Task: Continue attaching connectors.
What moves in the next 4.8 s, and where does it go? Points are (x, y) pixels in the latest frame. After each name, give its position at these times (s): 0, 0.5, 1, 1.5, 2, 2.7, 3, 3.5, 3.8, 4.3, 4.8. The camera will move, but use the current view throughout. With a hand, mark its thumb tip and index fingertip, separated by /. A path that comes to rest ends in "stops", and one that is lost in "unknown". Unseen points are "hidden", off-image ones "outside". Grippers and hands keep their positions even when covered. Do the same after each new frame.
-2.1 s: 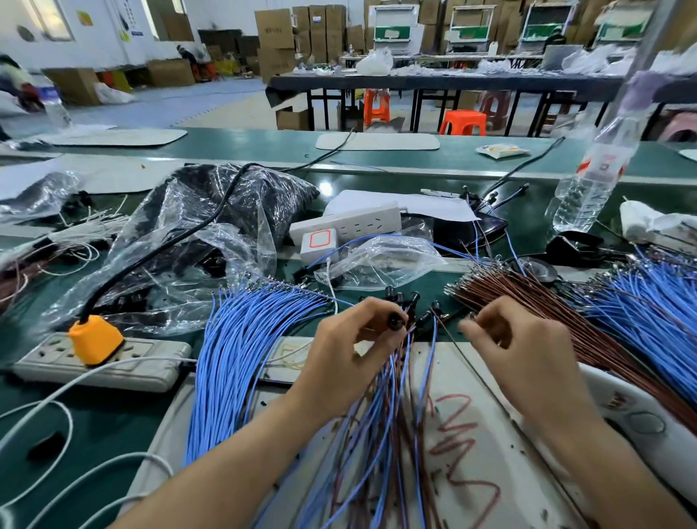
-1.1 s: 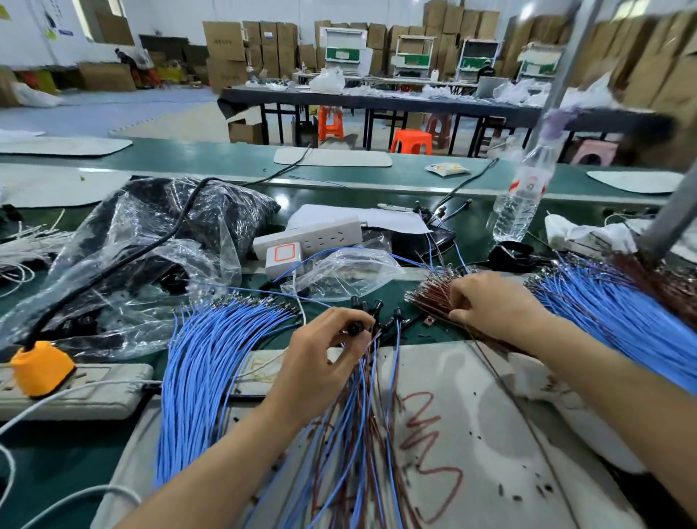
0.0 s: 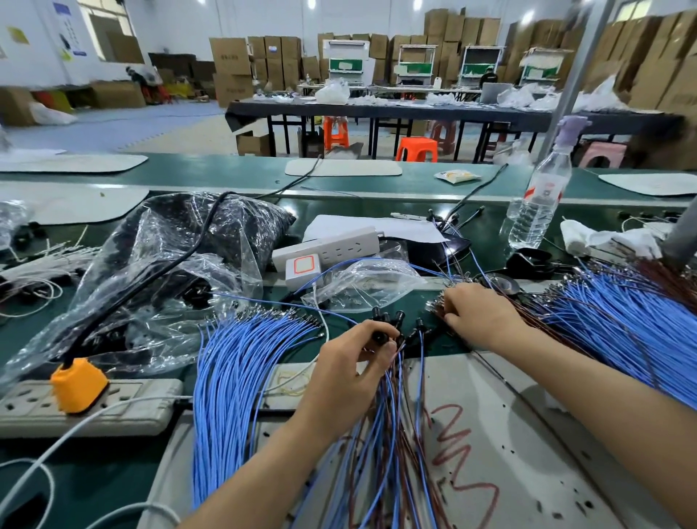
black connector with blue lead: (379, 338) (382, 337) (439, 332) (483, 335) (459, 351) (483, 316) (461, 289) (380, 246) (345, 288) (373, 302) (409, 340)
brown wire: hidden hidden hidden hidden hidden (508, 312) (501, 304) (433, 279) (415, 281) (406, 285) (397, 272)
left hand: (392, 343)/(399, 336) (394, 342)/(407, 326) (447, 344)/(464, 323) (500, 342)/(510, 320) (475, 359)/(482, 350) (495, 325)/(510, 312) (477, 296)/(489, 294) (394, 253)/(404, 250) (358, 293)/(370, 289) (390, 309)/(402, 302) (423, 352)/(437, 334)
right hand: (449, 309)/(451, 308) (438, 269)/(441, 268) (454, 321)/(459, 315) (495, 318)/(504, 303) (494, 349)/(490, 337) (507, 325)/(510, 325) (536, 350)/(540, 354) (550, 347)/(562, 356) (554, 294)/(544, 305) (427, 344)/(416, 335) (421, 356)/(421, 358)

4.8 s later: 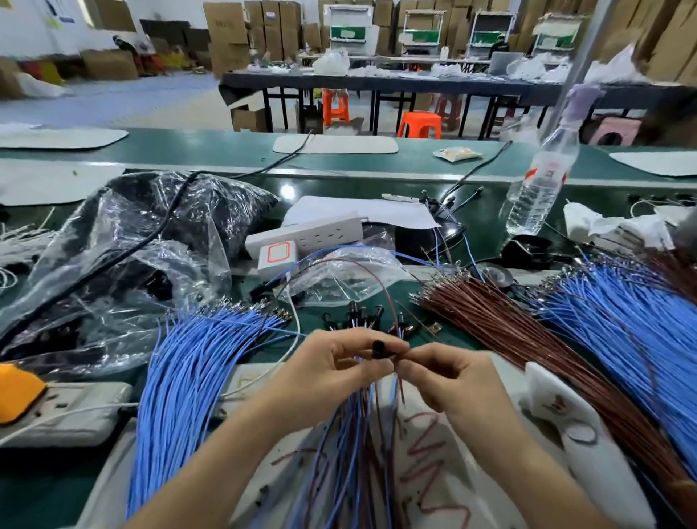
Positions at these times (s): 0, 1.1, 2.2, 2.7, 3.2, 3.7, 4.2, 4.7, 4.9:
black connector with blue lead: (379, 349) (389, 361) (398, 366) (396, 360) (357, 317) (360, 318) (404, 353) (416, 365) (416, 369)
brown wire: (368, 270) (467, 264) (440, 286) (449, 286) (365, 379) (362, 364) (404, 452) (400, 469) (398, 476)
left hand: (393, 363)/(411, 342) (394, 371)/(399, 352) (400, 373)/(403, 363) (401, 369)/(402, 361) (357, 318)/(362, 308) (363, 328)/(371, 312) (407, 358)/(417, 336) (422, 378)/(429, 344) (422, 382)/(423, 353)
right hand: (393, 365)/(392, 370) (426, 348)/(431, 346) (410, 356)/(392, 335) (393, 375)/(385, 329) (357, 434)/(372, 442) (378, 396)/(351, 413) (383, 374)/(387, 361) (398, 375)/(412, 378) (395, 377)/(409, 381)

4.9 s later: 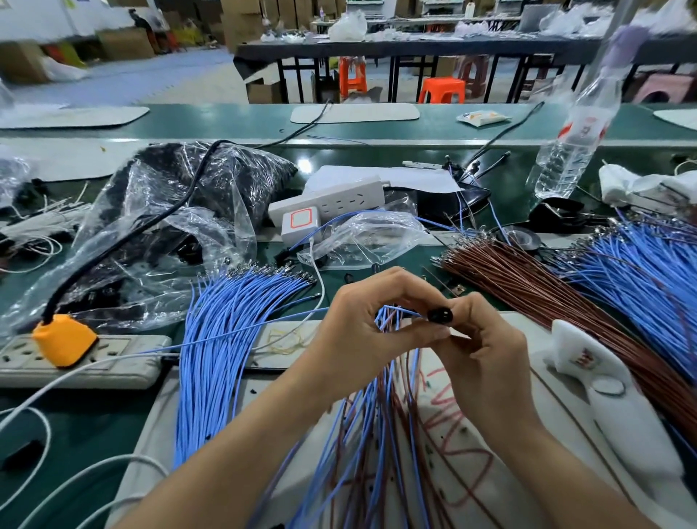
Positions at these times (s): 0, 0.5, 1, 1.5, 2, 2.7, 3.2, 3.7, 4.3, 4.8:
black connector with blue lead: (440, 315) (440, 318) (418, 297) (386, 295) (385, 295) (401, 302) (400, 310) (400, 317) (415, 313) (415, 313)
brown wire: (423, 412) (432, 443) (429, 428) (411, 396) (399, 385) (412, 397) (427, 413) (419, 419) (398, 403) (361, 404)
small metal contact: hidden hidden hidden hidden hidden (415, 289) (417, 308) (410, 311) (420, 310) (424, 310)
left hand: (446, 328)/(447, 299) (444, 333)/(445, 304) (426, 309)/(422, 291) (393, 299)/(385, 289) (392, 297)/(390, 289) (404, 318)/(407, 304) (405, 326)/(411, 308) (405, 331)/(406, 318) (415, 314)/(410, 318) (413, 312)/(408, 319)
right hand: (419, 326)/(433, 328) (417, 325)/(426, 331) (418, 332)/(414, 309) (367, 247)/(367, 249) (376, 239)/(371, 237) (425, 282)/(412, 280) (424, 306)/(417, 302) (412, 311)/(407, 303) (423, 307)/(417, 310) (431, 310)/(420, 317)

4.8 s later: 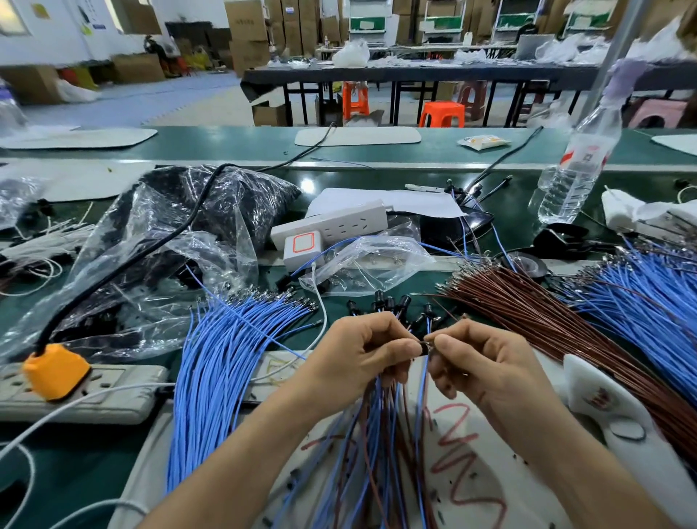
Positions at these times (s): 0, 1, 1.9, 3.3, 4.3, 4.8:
black connector with blue lead: (421, 348) (423, 333) (423, 349) (428, 355) (430, 347) (433, 350)
brown wire: (365, 447) (392, 443) (401, 444) (382, 463) (371, 456) (376, 454)
small metal contact: (430, 345) (441, 323) (437, 346) (437, 354) hidden hidden
left hand: (419, 348)/(413, 354) (423, 346)/(431, 330) (428, 363)/(432, 340) (429, 365)/(432, 356) (432, 356)/(431, 347) (433, 358)/(442, 346)
right hand: (438, 346)/(426, 352) (452, 332)/(450, 322) (438, 346)/(441, 350) (441, 354)/(441, 360) (446, 341)/(438, 349) (458, 348)/(414, 357)

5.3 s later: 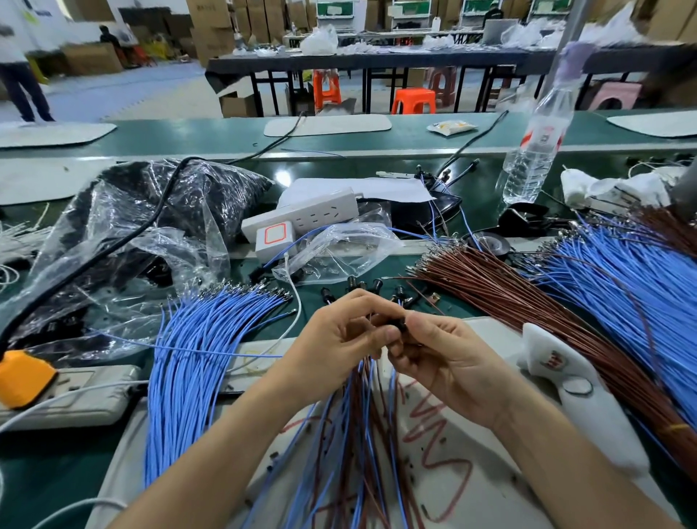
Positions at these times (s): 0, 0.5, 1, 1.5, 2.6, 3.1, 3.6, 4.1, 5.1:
black connector with blue lead: (396, 324) (389, 323) (386, 331) (381, 329) (399, 323) (432, 305) (390, 323) (384, 320) (388, 309)
brown wire: (354, 431) (343, 430) (327, 435) (323, 441) (311, 462) (279, 436) (305, 428) (300, 430) (299, 428)
left hand: (398, 330)/(407, 317) (395, 333)/(400, 318) (394, 337)/(394, 326) (392, 334)/(394, 330) (397, 333)/(401, 324) (257, 407)/(287, 395) (156, 281)/(167, 284) (169, 274)/(167, 278) (222, 316)/(199, 322)
right hand: (415, 324)/(372, 327) (399, 317)/(400, 319) (393, 320)/(395, 330) (394, 316)/(396, 348) (397, 306)/(372, 333) (442, 285)/(439, 312) (394, 327)/(380, 323) (377, 337)/(368, 309) (392, 332)/(385, 326)

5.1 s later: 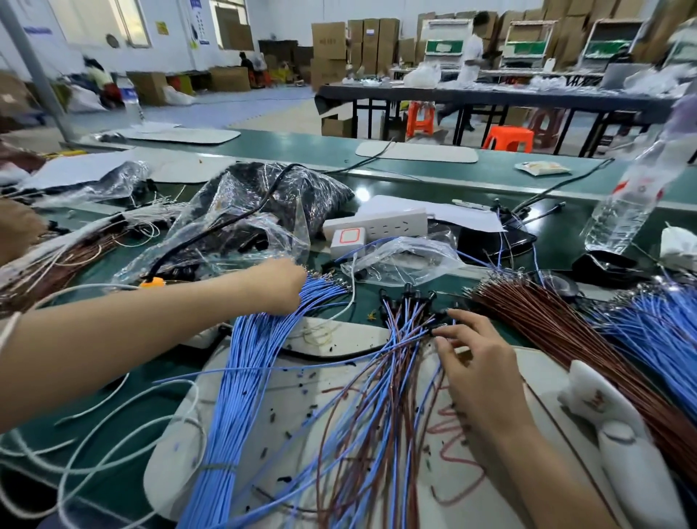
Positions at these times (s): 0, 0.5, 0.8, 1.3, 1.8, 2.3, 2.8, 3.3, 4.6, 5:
black connector with blue lead: (438, 320) (434, 325) (437, 326) (434, 331) (441, 315) (447, 299) stops
black connector: hidden hidden hidden hidden (425, 256) (405, 318) (426, 311) (435, 320) (443, 322) (529, 312)
blue wire: hidden hidden (269, 329) (280, 285) (450, 335) (519, 309) (526, 323) (528, 339) (518, 361) (433, 271)
left hand: (295, 292)/(278, 291) (287, 304)/(278, 296) (296, 304)/(283, 297) (324, 202)/(313, 219) (461, 245)/(456, 263) (433, 314)/(442, 324) (428, 320)/(439, 296) (437, 329)/(444, 309) (420, 324)/(437, 329) (336, 260)/(321, 241)
right hand: (437, 338)/(432, 332) (440, 332)/(435, 322) (442, 332)/(436, 322) (442, 320)/(433, 313) (470, 305)/(441, 327) (488, 304)/(467, 302) (506, 307)/(481, 291) (492, 313)/(467, 299) (446, 323)/(439, 316) (534, 309)/(541, 302)

